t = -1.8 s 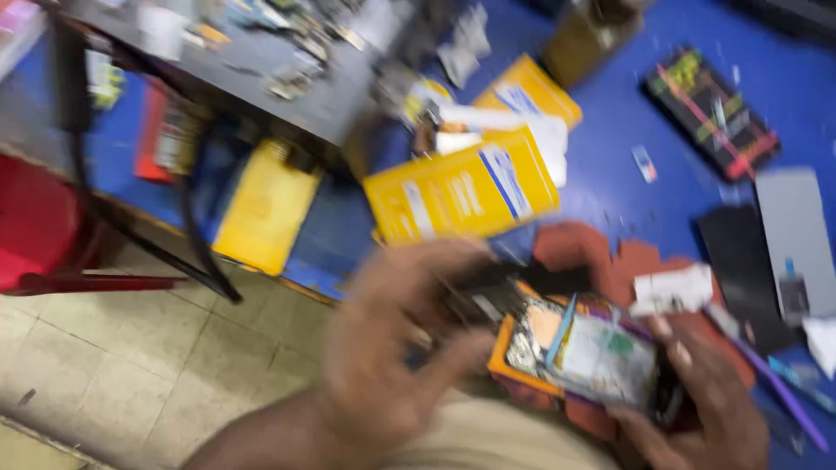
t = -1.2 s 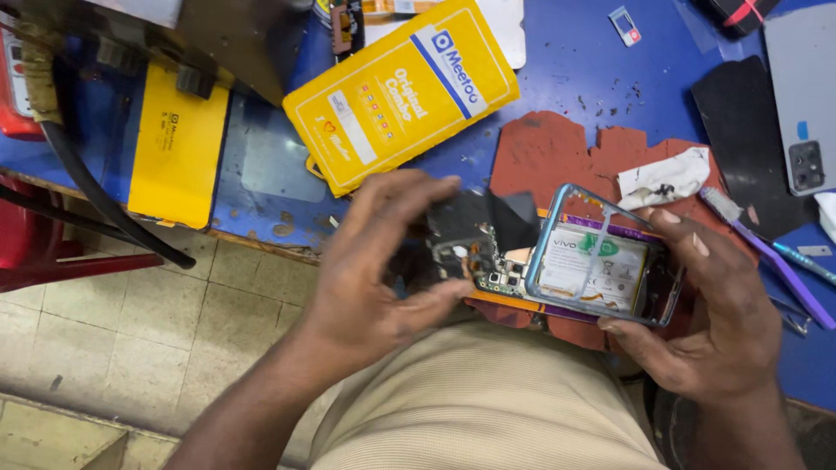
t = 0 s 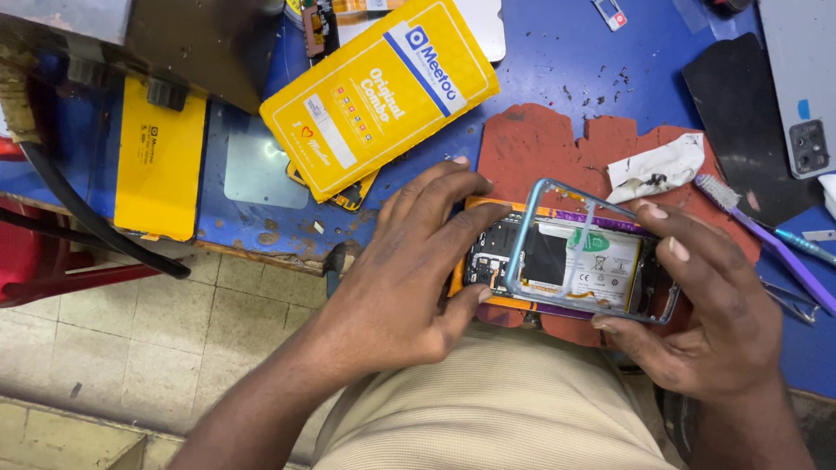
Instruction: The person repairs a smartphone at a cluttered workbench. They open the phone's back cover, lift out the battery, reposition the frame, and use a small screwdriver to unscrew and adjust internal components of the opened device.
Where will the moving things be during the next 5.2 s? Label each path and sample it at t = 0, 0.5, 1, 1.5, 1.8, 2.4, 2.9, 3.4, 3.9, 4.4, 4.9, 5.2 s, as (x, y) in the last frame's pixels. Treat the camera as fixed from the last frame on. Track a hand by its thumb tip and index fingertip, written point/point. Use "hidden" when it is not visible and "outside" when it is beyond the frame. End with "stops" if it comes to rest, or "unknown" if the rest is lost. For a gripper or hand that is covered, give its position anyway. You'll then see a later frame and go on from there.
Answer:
opened smartphone with exposed battery: (564, 264) (564, 263) (558, 263) (552, 263) (554, 260) (553, 260) (552, 258) (538, 258) (539, 261) (541, 277) (547, 265) (611, 252)
light blue phone frame: (594, 252) (563, 258) (550, 261) (541, 260) (544, 255) (547, 254) (542, 254) (521, 252) (520, 254) (524, 283) (520, 303) (604, 275)
black motherboard cover: (499, 255) (503, 252) (503, 252) (493, 252) (494, 250) (497, 247) (493, 248) (490, 250) (491, 250) (491, 281) (505, 271) hidden
left hand: (475, 299)/(497, 205) (429, 264)/(448, 185) (355, 230)/(363, 217) (458, 297)/(477, 223) (459, 293)/(481, 216) (463, 289)/(490, 207) (457, 297)/(483, 201) (455, 297)/(482, 211) (463, 299)/(481, 211) (465, 331)/(484, 245) (467, 282)/(483, 248) (540, 292)/(521, 252)
right hand: (594, 327)/(664, 245) (600, 335)/(571, 307) (589, 332)/(539, 312) (572, 333)/(537, 306) (572, 331)/(540, 303) (583, 334)/(562, 285) (569, 328)/(559, 253) (538, 321)/(493, 291) (539, 321)/(494, 292) (549, 351)/(482, 318) (564, 332)/(536, 294) (635, 298)/(687, 276)

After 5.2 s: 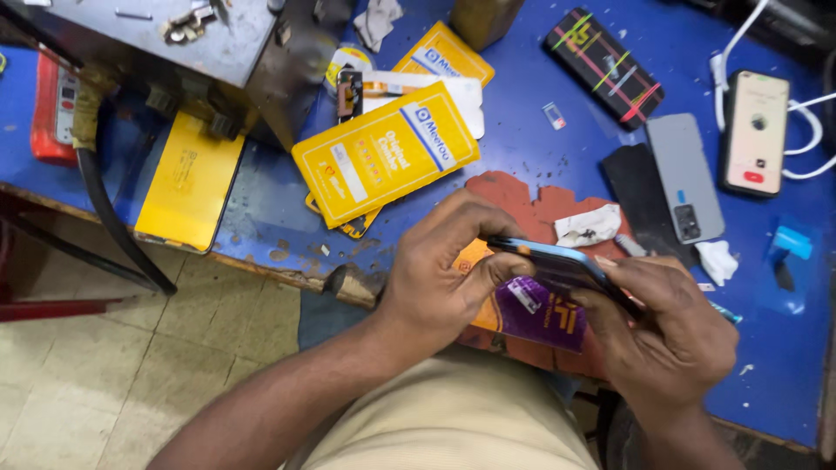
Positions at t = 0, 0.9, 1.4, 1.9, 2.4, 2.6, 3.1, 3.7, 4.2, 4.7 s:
opened smartphone with exposed battery: (562, 272) (664, 302) (673, 298) (666, 302) (678, 309) (677, 305) (643, 280) (613, 281) (581, 261) (560, 247)
light blue phone frame: (562, 261) (664, 300) (680, 293) (675, 302) (685, 301) (686, 304) (644, 264) (601, 260) (578, 254) (560, 247)
left hand: (524, 266)/(514, 238) (604, 291)/(647, 271) (669, 327)/(709, 271) (650, 322)/(697, 282) (664, 328)/(690, 275) (663, 330)/(690, 284) (627, 279)/(626, 226) (600, 261)/(556, 220) (554, 228)/(510, 188) (523, 204)/(479, 169)
right hand: (580, 287)/(609, 266) (667, 326)/(716, 301) (677, 323)/(724, 292) (690, 328)/(732, 307) (702, 336)/(756, 305) (702, 325)/(750, 301) (663, 319)/(716, 286) (618, 300)/(658, 273) (599, 296)/(630, 276) (599, 301)/(628, 281)

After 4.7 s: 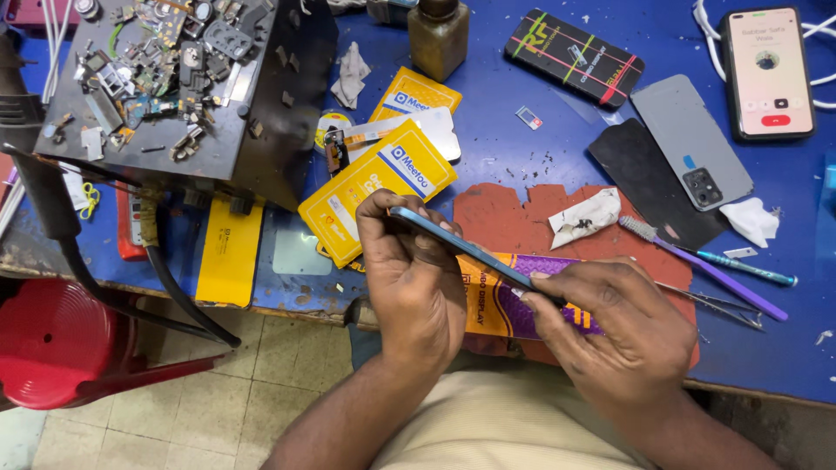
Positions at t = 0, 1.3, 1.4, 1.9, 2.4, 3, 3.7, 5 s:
opened smartphone with exposed battery: (477, 256) (564, 302) (568, 293) (559, 291) (515, 270) (484, 251) (472, 240) (526, 297)
light blue phone frame: (477, 256) (560, 289) (568, 292) (562, 291) (509, 270) (480, 253) (468, 243) (526, 288)
left hand: (428, 227)/(393, 205) (584, 305)/(580, 259) (575, 304)/(556, 263) (562, 296)/(543, 271) (534, 278)/(478, 253) (467, 243)/(421, 213) (428, 219)/(388, 189) (527, 291)/(532, 256)
right hand: (533, 297)/(547, 274) (566, 308)/(589, 272) (570, 312)/(598, 270) (580, 310)/(604, 287) (550, 293)/(574, 278) (535, 283)/(545, 270) (552, 287)/(565, 275) (568, 298)/(586, 212)

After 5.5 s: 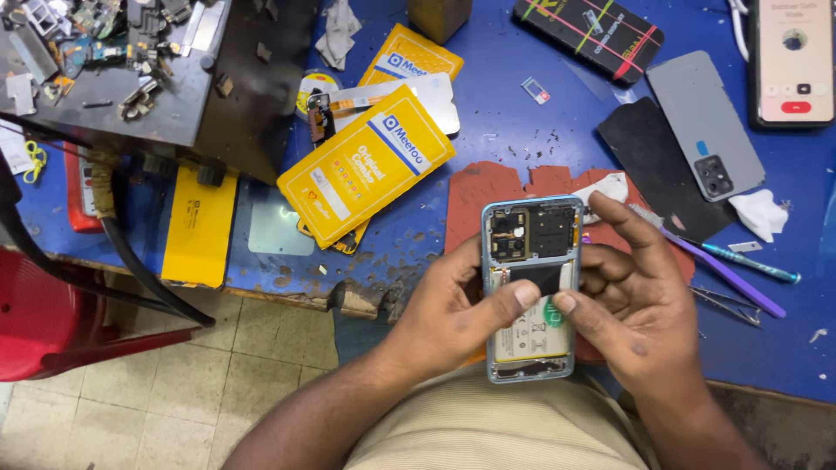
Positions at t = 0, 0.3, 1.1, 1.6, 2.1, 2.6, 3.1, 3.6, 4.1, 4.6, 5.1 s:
opened smartphone with exposed battery: (532, 290) (531, 290) (523, 248) (537, 273) (518, 261) (521, 258) (516, 258) (537, 245) (531, 249) (639, 224) (548, 261)
light blue phone frame: (532, 281) (531, 282) (517, 244) (540, 273) (518, 258) (521, 254) (516, 252) (501, 176) (509, 173) (642, 167) (547, 273)
black motherboard cover: (533, 234) (530, 232) (495, 206) hidden hidden hidden hidden hidden hidden hidden (510, 254)
orange and purple display box: (478, 352) (478, 352) (478, 352) (478, 352) (478, 352) (478, 352) (478, 352) (478, 352) (478, 352) (537, 304) (527, 249)
left hand: (525, 292)/(535, 252) (505, 295)/(524, 262) (519, 294)/(518, 231) (489, 273)/(484, 242) (480, 265)/(477, 242) (488, 270)/(487, 243) (485, 268)/(485, 242) (474, 250)/(444, 168) (466, 248)/(462, 203) (528, 371)/(504, 263) (440, 287)/(444, 238)
right hand: (564, 297)/(601, 199) (559, 299)/(597, 201) (522, 318)/(526, 251) (566, 314)/(554, 248) (560, 301)/(574, 266) (562, 297)/(563, 268) (556, 299)/(558, 268) (573, 294)/(614, 211) (559, 300)/(573, 239) (662, 278)/(710, 242) (604, 280)/(613, 266)

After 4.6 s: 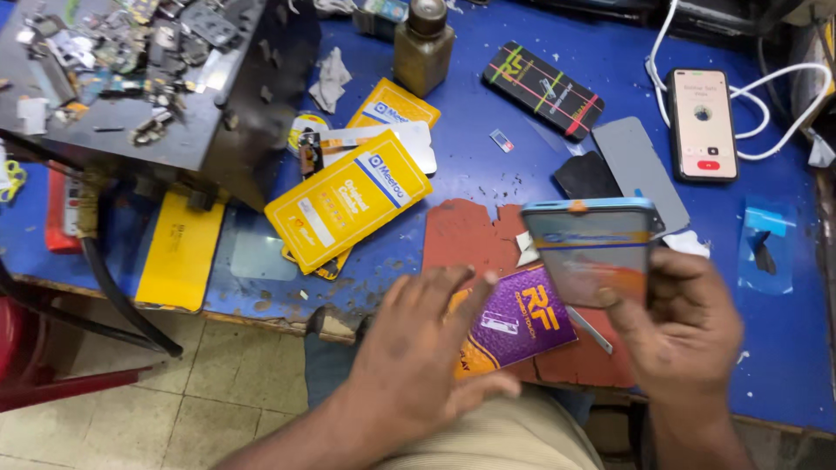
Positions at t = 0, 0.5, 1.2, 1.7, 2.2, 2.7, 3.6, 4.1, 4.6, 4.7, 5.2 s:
opened smartphone with exposed battery: (590, 253) (516, 285) (485, 294) (498, 295) (479, 294) (479, 294) (478, 289) (473, 283) (478, 282) stops
light blue phone frame: (590, 206) (515, 297) (484, 295) (497, 296) (475, 295) (475, 295) (479, 290) (473, 283) (474, 283) (479, 283) (478, 277)
black motherboard cover: hidden (482, 279) hidden hidden (430, 285) (430, 285) hidden hidden (439, 272) stops
orange and purple display box: (507, 322) (496, 276) stops
teal precision screwdriver: (680, 290) (680, 290) (680, 290) (684, 281) (738, 256) (566, 238) (550, 252) (538, 260) (536, 269) (531, 272) (532, 277)
left hand: (502, 373)/(481, 276) (425, 300)/(430, 255) (492, 314)/(495, 253) (522, 302)/(531, 249) (447, 208)/(470, 183) (406, 190)/(409, 188) (455, 229)/(451, 212) (448, 248)/(445, 199) (422, 292)/(422, 213) (428, 294)/(427, 211) (430, 293)/(429, 206)
right hand: (609, 294)/(643, 264) (563, 296)/(569, 283) (662, 282)/(666, 271) (726, 277)/(730, 263) (741, 243)/(750, 234) (551, 213)/(581, 179) (521, 232)/(558, 193) (501, 237)/(540, 196) (494, 244)/(511, 212) (492, 248)/(505, 220) (492, 252)/(501, 231)

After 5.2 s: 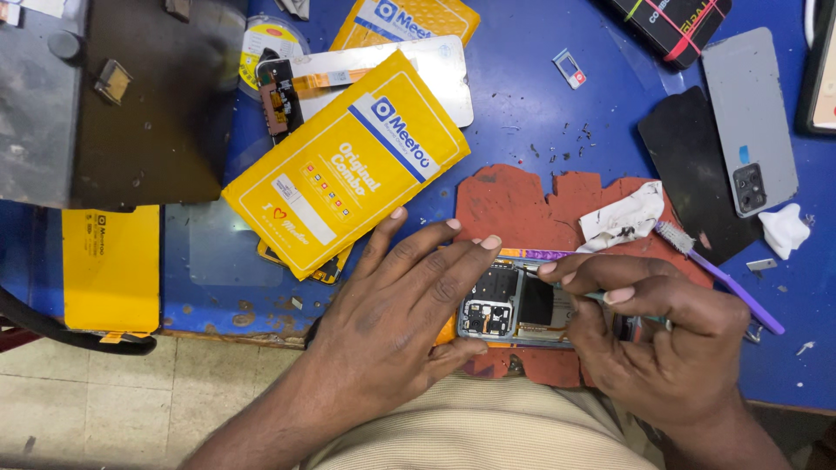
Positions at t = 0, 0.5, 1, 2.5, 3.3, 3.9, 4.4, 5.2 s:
opened smartphone with exposed battery: (541, 303) (537, 303) (535, 310) (559, 323) (559, 323) (523, 336) (527, 334) (530, 329)
light blue phone frame: (536, 303) (531, 303) (530, 309) (555, 323) (555, 323) (515, 337) (519, 335) (522, 329)
black motherboard cover: (492, 299) (489, 300) (484, 305) (496, 314) (496, 314) (486, 319) (490, 319) (490, 329)
teal precision screwdriver: (607, 300) (582, 294) (576, 281) (780, 169) (742, 227) (609, 319) (607, 338) (582, 350)
left hand: (483, 360)/(489, 239) (482, 359)/(486, 239) (474, 367)/(479, 259) (488, 365)/(486, 270) (460, 308)/(456, 301) (477, 334)/(473, 319) (479, 332)/(473, 319) (485, 383)/(506, 283)
right hand: (579, 303)/(610, 292) (559, 299)/(588, 290) (547, 292)/(559, 273) (708, 182)/(810, 143) (688, 229)/(781, 206) (574, 328)/(651, 295) (570, 343)/(649, 318) (564, 352)/(602, 347)

